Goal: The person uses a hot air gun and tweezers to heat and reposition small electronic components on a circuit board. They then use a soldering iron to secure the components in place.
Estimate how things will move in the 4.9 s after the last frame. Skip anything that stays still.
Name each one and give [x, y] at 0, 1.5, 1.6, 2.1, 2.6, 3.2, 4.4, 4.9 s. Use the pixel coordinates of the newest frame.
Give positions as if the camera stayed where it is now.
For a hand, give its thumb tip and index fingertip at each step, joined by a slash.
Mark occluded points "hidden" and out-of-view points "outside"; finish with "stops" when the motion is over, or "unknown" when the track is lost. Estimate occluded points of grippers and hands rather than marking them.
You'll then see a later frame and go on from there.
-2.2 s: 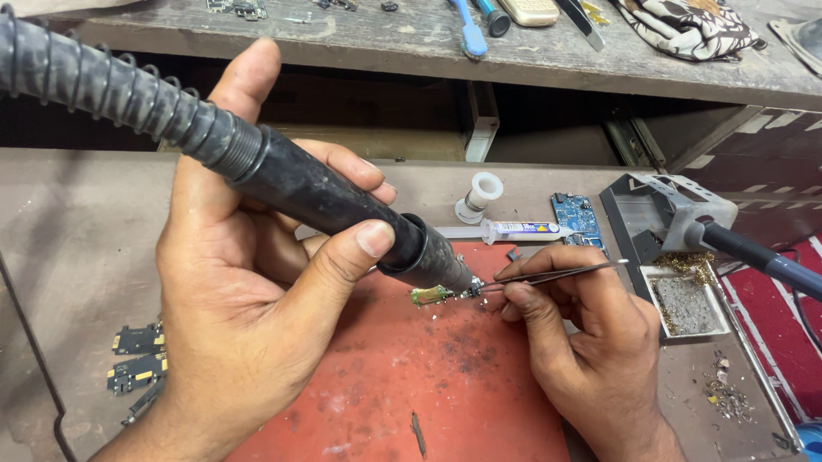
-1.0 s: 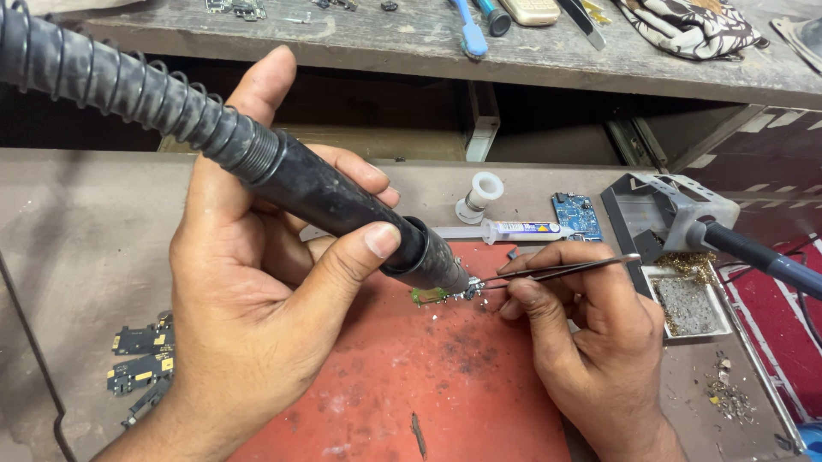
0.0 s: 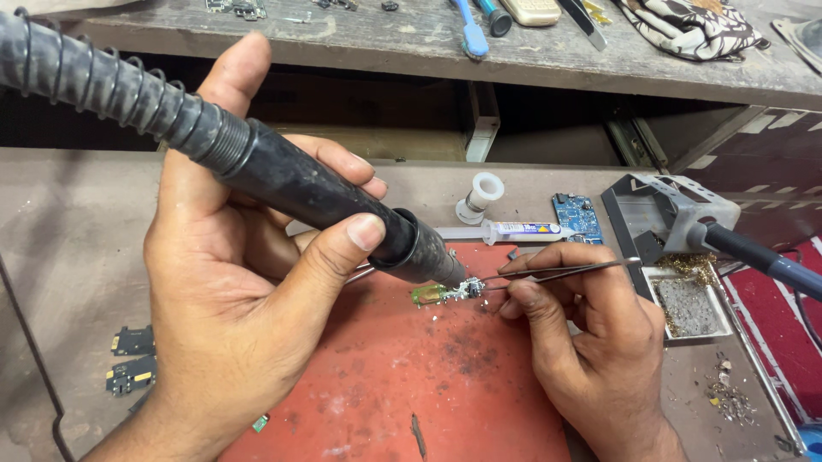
black hot air gun: [316, 194] [316, 193] [316, 193] [317, 194] [339, 208] [333, 205] [293, 179] [293, 179]
left hand: [371, 223]/[243, 50] [370, 223]/[249, 55] [370, 222]/[247, 57] [371, 223]/[246, 57] [385, 238]/[278, 74] [379, 231]/[263, 67] [349, 208]/[211, 40] [349, 206]/[212, 43]
right hand: [523, 279]/[531, 262] [515, 286]/[527, 264] [514, 286]/[526, 263] [508, 293]/[522, 269] [510, 290]/[523, 266] [530, 282]/[548, 257] [516, 283]/[528, 272] [518, 280]/[527, 267]

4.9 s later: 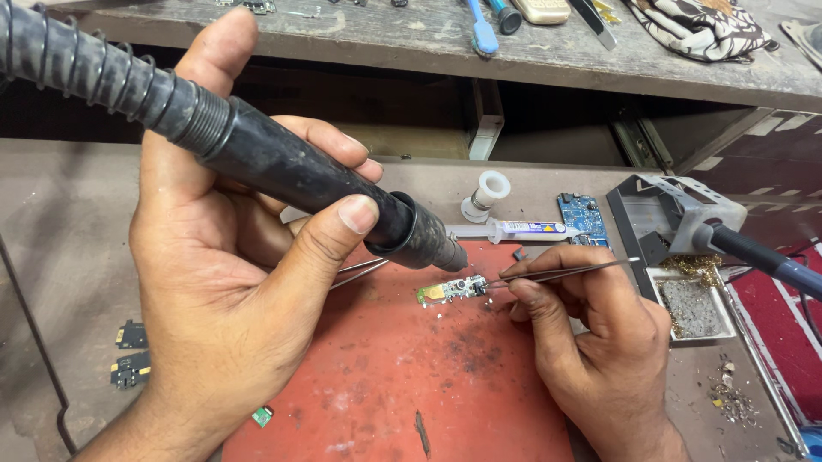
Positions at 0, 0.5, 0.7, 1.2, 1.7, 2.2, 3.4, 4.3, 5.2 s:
black hot air gun: [303, 175] [307, 178] [315, 184] [317, 184] [319, 184] [321, 187] [332, 194] [336, 193] [338, 199]
left hand: [359, 202]/[224, 36] [364, 209]/[232, 40] [369, 214]/[246, 46] [371, 218]/[248, 45] [375, 217]/[248, 44] [377, 218]/[253, 46] [385, 224]/[272, 53] [386, 225]/[272, 52] [393, 225]/[270, 61]

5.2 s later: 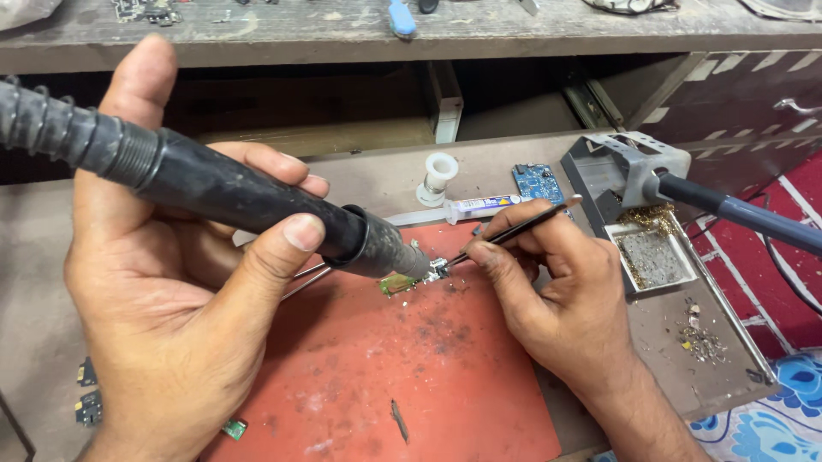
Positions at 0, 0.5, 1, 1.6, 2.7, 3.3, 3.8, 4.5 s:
black hot air gun: [250, 201] [246, 196] [256, 204] [272, 211] [275, 206] [277, 208] [273, 207] [286, 207]
left hand: [312, 221]/[149, 65] [314, 218]/[136, 53] [332, 226]/[150, 53] [336, 231]/[167, 58] [338, 224]/[134, 54] [337, 227]/[140, 54] [335, 222]/[125, 51] [343, 225]/[146, 57]
right hand: [482, 245]/[488, 237] [478, 242]/[489, 237] [469, 255]/[480, 245] [467, 253]/[479, 247] [467, 257]/[477, 245] stops

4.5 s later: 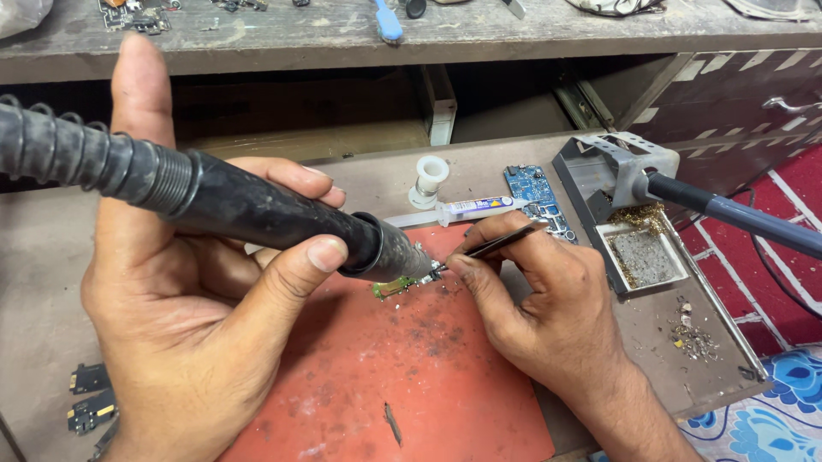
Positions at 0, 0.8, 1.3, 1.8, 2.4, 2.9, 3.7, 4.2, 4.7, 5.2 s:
black hot air gun: [272, 214] [264, 214] [264, 214] [248, 210] [241, 212] [238, 213] [172, 185] [195, 193] [432, 139] [549, 106]
metal tweezers: [495, 244] [516, 249] [504, 254] [533, 246] [528, 240] [509, 242] [476, 250] [519, 225] [547, 221] [614, 245]
small green and white circuit board: [405, 284] [405, 284] [405, 284] [405, 284] [405, 284] [405, 284] [401, 278] [406, 266] stops
tiny dark connector component: [435, 273] [435, 273] [435, 271] [447, 269] [458, 246] stops
left hand: [331, 231]/[127, 66] [329, 234]/[112, 58] [324, 232]/[119, 65] [315, 227]/[93, 53] [306, 226]/[81, 57] [308, 230]/[87, 63] [256, 196]/outside [282, 204]/[62, 31] [473, 171]/[412, 56] [584, 138]/[551, 42]
right hand: [459, 263]/[470, 251] [476, 257]/[493, 249] [463, 268]/[482, 247] [488, 256]/[502, 247] [494, 241]/[505, 241] [479, 246]/[491, 240] [446, 265]/[451, 249] [519, 238]/[512, 212] [541, 244]/[546, 232] [680, 197]/[694, 241]

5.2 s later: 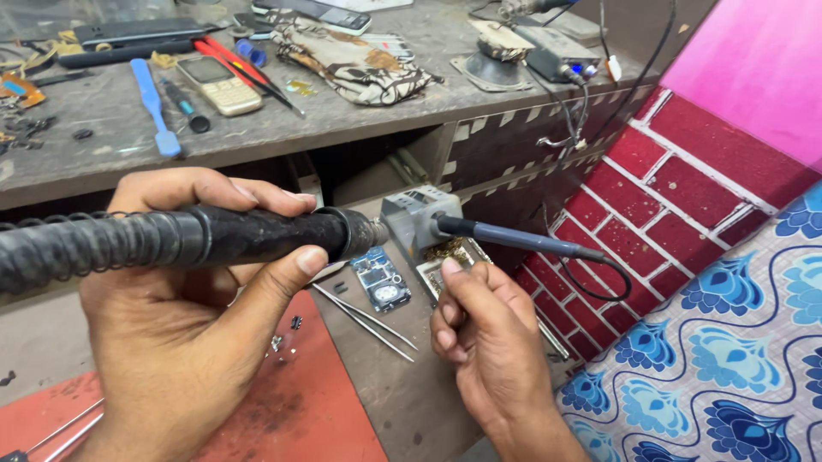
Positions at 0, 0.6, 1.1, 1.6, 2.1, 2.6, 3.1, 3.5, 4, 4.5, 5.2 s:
black hot air gun: [261, 236] [304, 202] [324, 190] [304, 187] [289, 201] [284, 209] [286, 207] [289, 209] [291, 209] [289, 217] [285, 222]
blue soldering iron: [510, 237] [572, 254] [591, 291] [566, 285] [550, 290] [532, 299] [531, 295] [541, 288] [558, 304] stops
left hand: [311, 250]/[240, 193] [351, 221]/[285, 158] [372, 208]/[295, 134] [355, 203]/[289, 132] [345, 214]/[268, 141] [339, 229]/[262, 159] [337, 229]/[261, 159] [342, 229]/[267, 157] [341, 229]/[268, 160] [339, 235]/[267, 168] [336, 239]/[262, 176]
right hand: [459, 260]/[477, 293] [534, 240]/[526, 234] [543, 270]/[537, 262] [501, 266]/[501, 250] [498, 262]/[502, 246] [482, 266]/[489, 253] [478, 264]/[485, 251] [489, 262]/[492, 248] [507, 271]/[510, 253] [512, 266]/[512, 251] [506, 271]/[505, 255]

